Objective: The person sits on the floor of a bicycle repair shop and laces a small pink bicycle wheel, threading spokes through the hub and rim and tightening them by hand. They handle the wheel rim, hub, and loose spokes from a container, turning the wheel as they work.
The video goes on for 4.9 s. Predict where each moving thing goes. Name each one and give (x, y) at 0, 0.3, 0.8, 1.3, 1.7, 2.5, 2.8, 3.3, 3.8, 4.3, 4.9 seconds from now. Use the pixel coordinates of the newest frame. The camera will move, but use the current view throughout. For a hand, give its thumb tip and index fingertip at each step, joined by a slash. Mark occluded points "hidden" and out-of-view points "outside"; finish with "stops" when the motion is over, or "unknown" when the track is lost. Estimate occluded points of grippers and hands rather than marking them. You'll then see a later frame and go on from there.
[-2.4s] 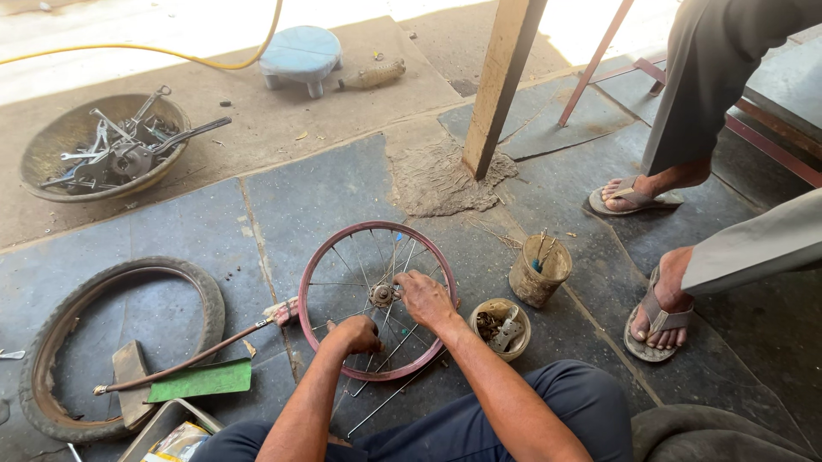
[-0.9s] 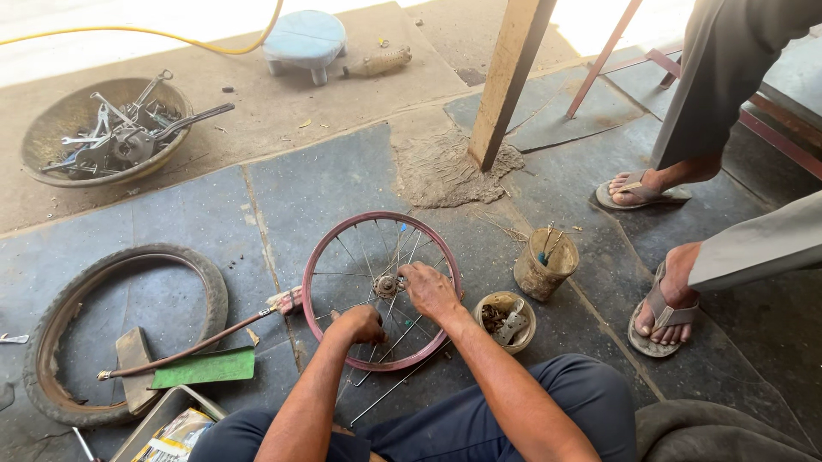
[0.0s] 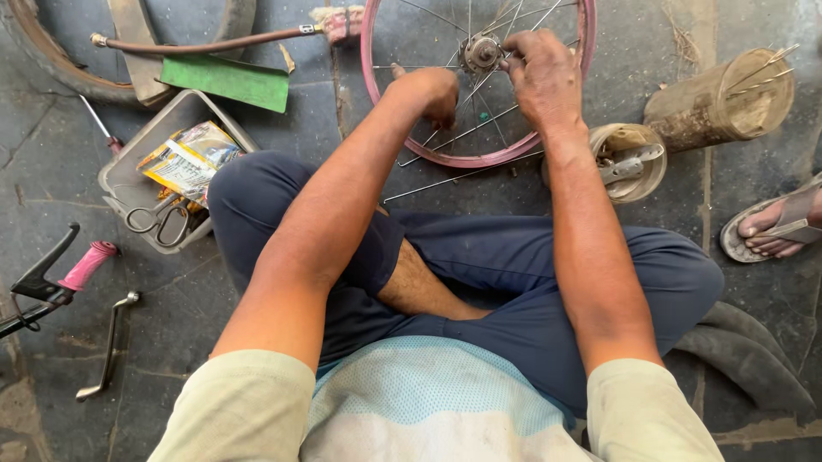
small pink bicycle wheel: (479, 54) (478, 56) (477, 67) (479, 60) (478, 54) (478, 52) (477, 50) (478, 50) (481, 48) (482, 32) (476, 13)
single metal spoke: (488, 77) (484, 81) (484, 81) (484, 82) (484, 82) (483, 77) (482, 76) (484, 76) (497, 69) (522, 20) (511, 4)
right hand: (504, 59)/(507, 43) (503, 60)/(508, 44) (509, 56)/(512, 50) (507, 59)/(508, 45) (502, 59)/(505, 43) (503, 58)/(508, 46) (503, 58)/(509, 46) (503, 58)/(509, 46) (513, 53)/(520, 45) (514, 25)/(524, 13) (515, 20)/outside

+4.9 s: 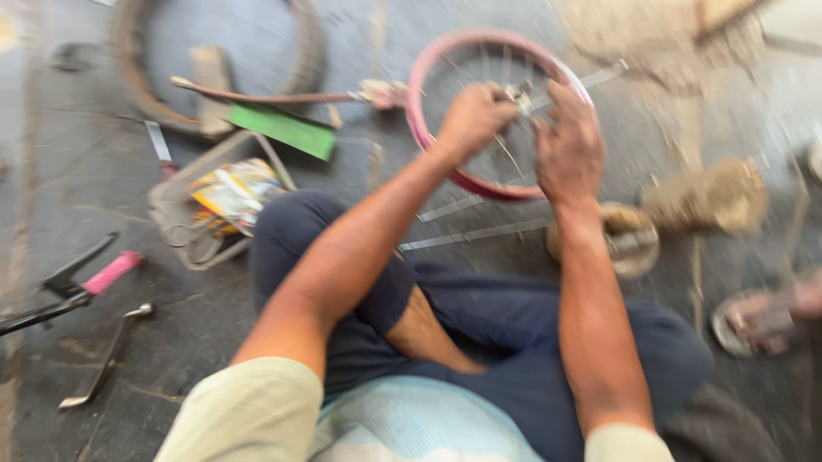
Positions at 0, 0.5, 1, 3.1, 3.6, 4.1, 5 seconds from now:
small pink bicycle wheel: (503, 113) (495, 108) (485, 105) (560, 86) stops
single metal spoke: (529, 107) (514, 56) (537, 49) hidden (495, 57) hidden hidden
pair of loose metal spokes: (473, 235) (473, 235) (473, 235) (481, 220) (475, 217) (541, 194) (661, 151)
left hand: (515, 111)/(511, 116) (500, 64)/(501, 69) (509, 57)/(507, 52) unknown
right hand: (533, 120)/(551, 84) (513, 125)/(532, 88) (446, 188)/(458, 131) (444, 219)/(442, 210) (425, 215)/(425, 210) (469, 169)/(464, 158) (660, 148)/(665, 135)

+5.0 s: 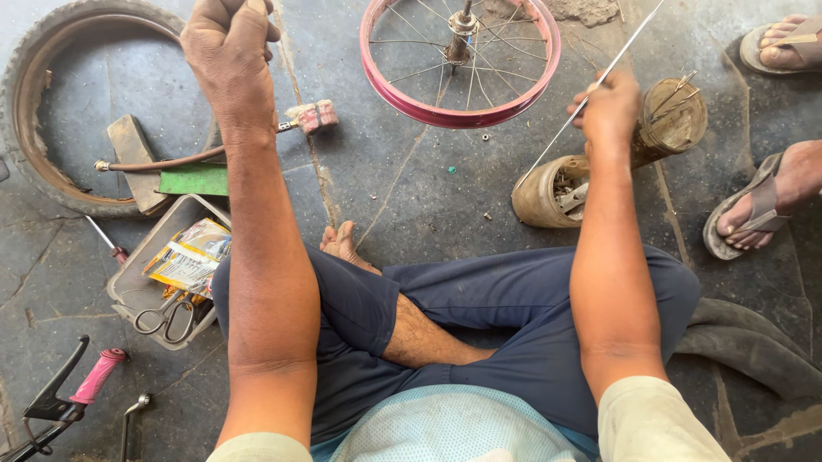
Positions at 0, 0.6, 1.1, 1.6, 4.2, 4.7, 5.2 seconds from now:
small pink bicycle wheel: (460, 49) (467, 46) (435, 43) stops
pair of loose metal spokes: (593, 90) (525, 102) (503, 92) stops
right hand: (592, 87)/(594, 72) (484, 112)/(514, 93) (419, 155)/(427, 104) (571, 163)/(582, 126) (547, 156)/(554, 160) (528, 144)/(525, 139) (507, 146)/(512, 143)

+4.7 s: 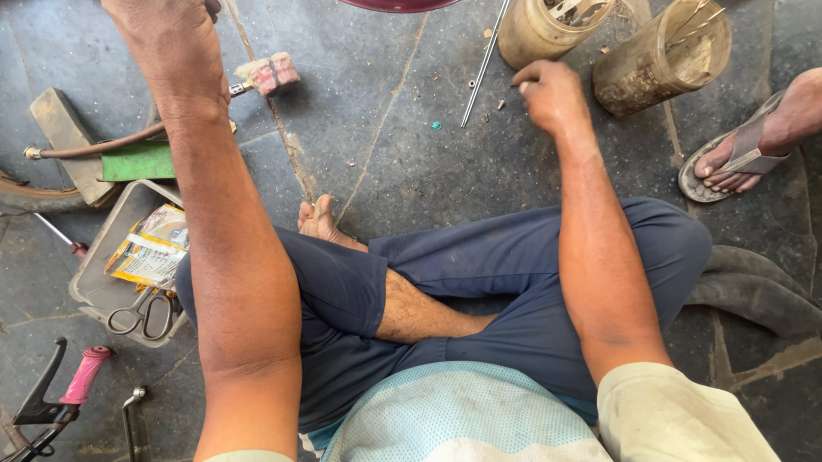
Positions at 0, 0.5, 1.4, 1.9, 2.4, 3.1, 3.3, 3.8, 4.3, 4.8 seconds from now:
single metal spoke: hidden hidden (449, 56) (448, 58) (458, 48) (495, 19) (494, 18) (490, 16) (512, 1) outside
right hand: (519, 87)/(516, 80) (496, 90)/(501, 86) (471, 56)/(466, 45) (472, 57)/(465, 49) (480, 51)/(477, 44) (526, 41)/(516, 31) (526, 38)/(516, 27) (511, 23)/(509, 21) (521, 4)/outside outside

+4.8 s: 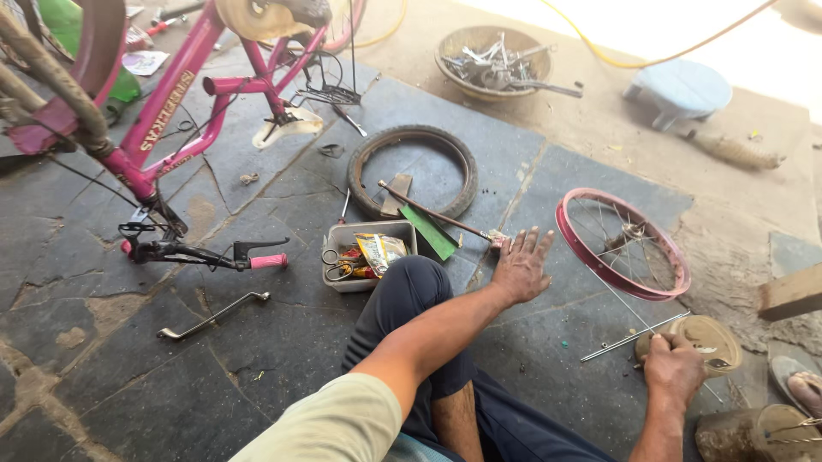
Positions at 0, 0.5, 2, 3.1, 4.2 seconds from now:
single metal spoke: (652, 331) (659, 327) (662, 324) (666, 327) (623, 360)
left hand: (554, 279)/(553, 226) (507, 314)/(516, 273) (462, 291)/(445, 279) (506, 358)/(507, 336) (488, 366)/(492, 341)
right hand: (658, 335)/(659, 338) (668, 334)/(666, 335) (671, 333)/(672, 329) (678, 336)/(679, 334) (633, 364)/(634, 362)

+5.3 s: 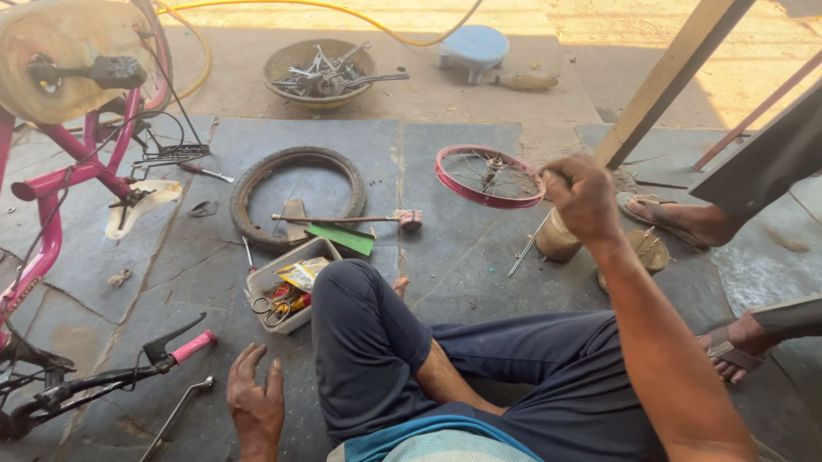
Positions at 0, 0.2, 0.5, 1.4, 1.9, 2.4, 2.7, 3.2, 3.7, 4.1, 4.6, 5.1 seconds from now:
single metal spoke: (539, 176) (526, 142) (502, 168) (556, 237) (547, 254) (544, 257) (545, 260) (557, 259) (561, 260) (561, 261) (570, 251) hidden
left hand: (277, 363)/(262, 347) (288, 394)/(265, 374) (320, 410)/(309, 382) (368, 302)/(343, 262) (388, 288)/(364, 283) (396, 313)/(385, 303) (437, 326)/(431, 318) (431, 319)/(427, 300) (436, 316)/(431, 300) (437, 313)/(432, 295) (376, 292)/(367, 272) (281, 442)/(252, 428)
right hand: (548, 175)/(545, 170) (546, 146)/(540, 141) (507, 172)/(504, 164) (564, 238)/(564, 235) (560, 255)/(558, 252) (556, 260)/(556, 258) (556, 261)/(556, 260) (566, 259)/(564, 259) (570, 260)/(569, 258) (570, 262)/(570, 261) (577, 253)/(578, 252) (498, 238)/(495, 241)

